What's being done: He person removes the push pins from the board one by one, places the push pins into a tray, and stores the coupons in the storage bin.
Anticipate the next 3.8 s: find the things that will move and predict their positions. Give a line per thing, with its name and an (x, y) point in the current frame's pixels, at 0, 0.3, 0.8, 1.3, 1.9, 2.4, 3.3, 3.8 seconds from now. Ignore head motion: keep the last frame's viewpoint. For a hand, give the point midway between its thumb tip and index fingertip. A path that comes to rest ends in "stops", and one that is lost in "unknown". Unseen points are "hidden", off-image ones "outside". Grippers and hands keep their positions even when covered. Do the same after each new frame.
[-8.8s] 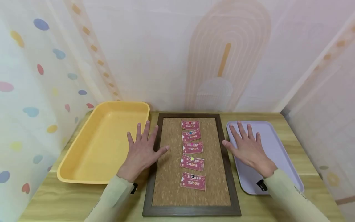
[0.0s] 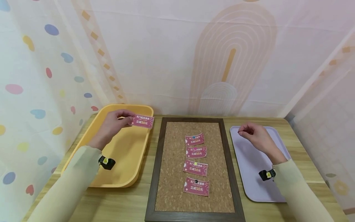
pink coupon: (143, 121) (135, 121) (131, 122) (130, 125) (133, 129) stops
red push pin: (239, 132) (242, 134) (244, 135) (244, 137) (243, 137) (244, 137) hidden hidden
left hand: (127, 117) (119, 118) (116, 119) (116, 123) (119, 126) (123, 115) (155, 125) (168, 131)
right hand: (230, 132) (234, 134) (235, 134) (235, 136) (235, 136) (233, 132) (216, 129) (206, 128)

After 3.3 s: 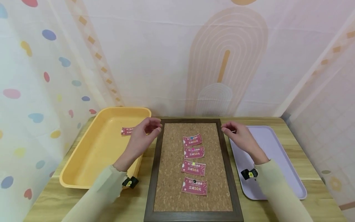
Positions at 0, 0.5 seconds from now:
left hand: (153, 125) (166, 131)
right hand: (214, 128) (204, 128)

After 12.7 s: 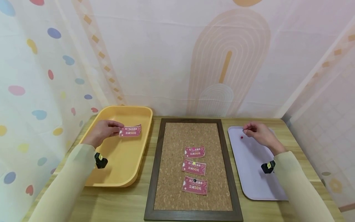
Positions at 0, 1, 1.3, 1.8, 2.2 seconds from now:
blue push pin: (243, 130) (242, 137) (241, 137) hidden hidden
left hand: (115, 128) (115, 134) (112, 130) (135, 124) (160, 134)
right hand: (234, 130) (235, 139) (235, 140) (229, 135) (215, 135)

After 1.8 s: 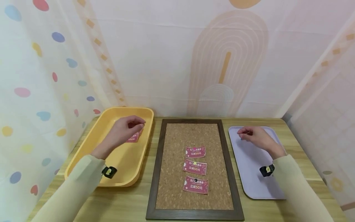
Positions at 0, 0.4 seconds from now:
left hand: (137, 124) (161, 134)
right hand: (230, 135) (216, 135)

